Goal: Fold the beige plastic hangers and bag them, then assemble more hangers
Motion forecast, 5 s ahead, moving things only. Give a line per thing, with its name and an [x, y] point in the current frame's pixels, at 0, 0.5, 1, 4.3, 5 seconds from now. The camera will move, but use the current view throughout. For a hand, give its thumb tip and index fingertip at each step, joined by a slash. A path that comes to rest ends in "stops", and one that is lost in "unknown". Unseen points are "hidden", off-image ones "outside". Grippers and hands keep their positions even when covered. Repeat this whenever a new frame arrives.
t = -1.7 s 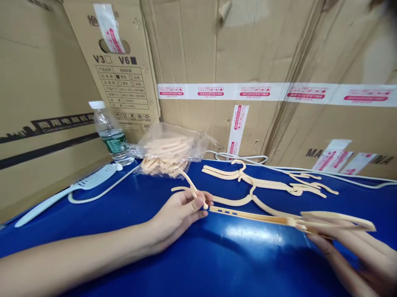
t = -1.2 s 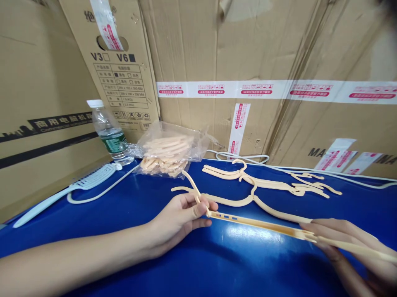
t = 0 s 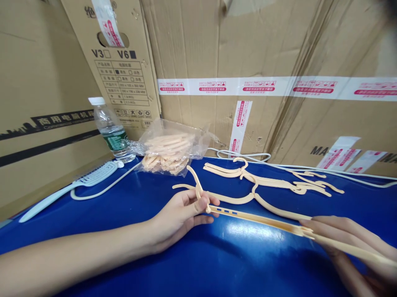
beige plastic folding hanger: [304, 232] [300, 237] [298, 237] [259, 200] [258, 199]
beige hooked hanger end piece: [198, 186] [200, 185] [200, 185] [191, 196] [191, 196]
right hand: [329, 257]/[306, 234] [328, 261]/[305, 234] [326, 260]/[302, 234] [300, 229]/[286, 218] [298, 231]/[284, 217]

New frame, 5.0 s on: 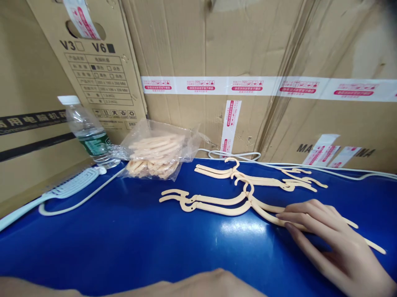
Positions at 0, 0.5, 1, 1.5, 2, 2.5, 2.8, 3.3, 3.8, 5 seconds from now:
beige hooked hanger end piece: [182, 201] [181, 198] [183, 197] [173, 202] stops
beige plastic folding hanger: [234, 174] [234, 174] [234, 174] [234, 174] [234, 174] [234, 174] [234, 174] [235, 172] [240, 151] [287, 204]
beige hooked hanger end piece: [297, 171] [297, 171] [297, 171] [297, 171] [298, 170] [307, 159] [248, 184] [205, 202] [195, 197] [194, 193]
right hand: [290, 231]/[276, 218] [285, 223]/[272, 213] [286, 214]/[276, 207] [309, 184]/[300, 182] [307, 169]/[307, 172] [325, 155]/[322, 160] [263, 195]/[262, 201] [253, 181]/[252, 180] [259, 164]/[261, 164] [315, 214]/[304, 210]

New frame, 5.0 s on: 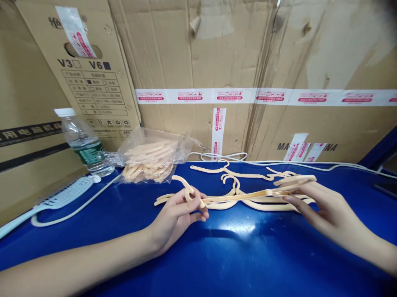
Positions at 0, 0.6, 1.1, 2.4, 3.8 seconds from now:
beige plastic folding hanger: [267, 193] [269, 196] [261, 205] [267, 200] [245, 197]
beige hooked hanger end piece: [187, 189] [187, 189] [179, 191] [184, 191] [174, 221]
left hand: [203, 198]/[200, 203] [205, 199]/[200, 203] [200, 202]/[189, 204] [200, 198]/[195, 206] [236, 288]/[256, 294]
right hand: [287, 197]/[280, 196] [290, 199]/[281, 197] [288, 211]/[275, 210] [294, 206]/[283, 204] [274, 215]/[264, 212]

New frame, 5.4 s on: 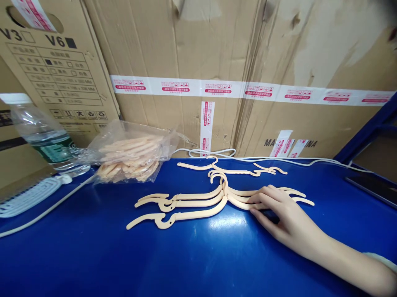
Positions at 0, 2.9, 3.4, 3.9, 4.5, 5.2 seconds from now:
beige hooked hanger end piece: [272, 169] [262, 164] [260, 163] [266, 162] [217, 182] [190, 187]
right hand: [255, 207]/[250, 209] [259, 164]/[260, 166] [258, 164]/[259, 167] [255, 150]/[257, 153] [225, 158]/[227, 160] [239, 172]/[239, 174]

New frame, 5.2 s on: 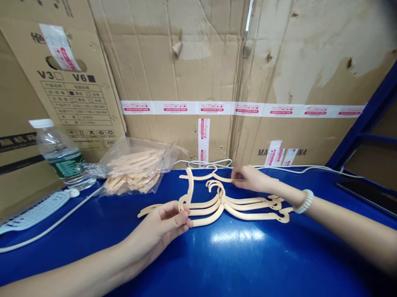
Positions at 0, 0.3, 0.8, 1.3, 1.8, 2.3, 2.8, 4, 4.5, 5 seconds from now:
beige plastic folding hanger: [213, 175] [219, 170] [231, 188] [240, 197] [243, 202] [244, 210] [243, 210] [226, 200] [225, 216] [222, 198]
beige hooked hanger end piece: [188, 195] [169, 206] [158, 206] [155, 202] [157, 204] [162, 203] [156, 201] [152, 235] [150, 231] [164, 207]
left hand: [192, 212]/[186, 215] [186, 212]/[182, 214] [177, 210]/[173, 213] [174, 210]/[167, 215] [173, 215]/[166, 219] [177, 215]/[169, 222] [173, 211]/[168, 218] unknown
right hand: [235, 181]/[235, 183] [241, 177]/[243, 178] [258, 198]/[253, 197] [259, 201]/[253, 199] [260, 203]/[255, 202] [262, 207]/[253, 208] [259, 211]/[253, 212] [259, 221]/[252, 220] [261, 229]/[263, 235] [251, 203]/[251, 209]

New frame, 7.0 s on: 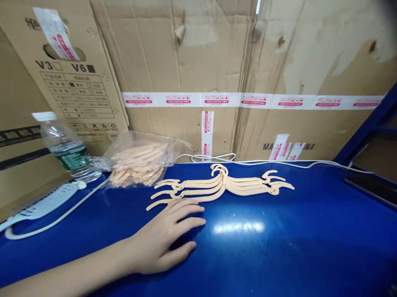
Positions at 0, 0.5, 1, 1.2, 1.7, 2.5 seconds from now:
left hand: [192, 242]/[210, 225] [188, 235]/[208, 217] [183, 235]/[207, 218] [184, 228]/[205, 219] [187, 230]/[203, 222] [184, 226]/[201, 221]

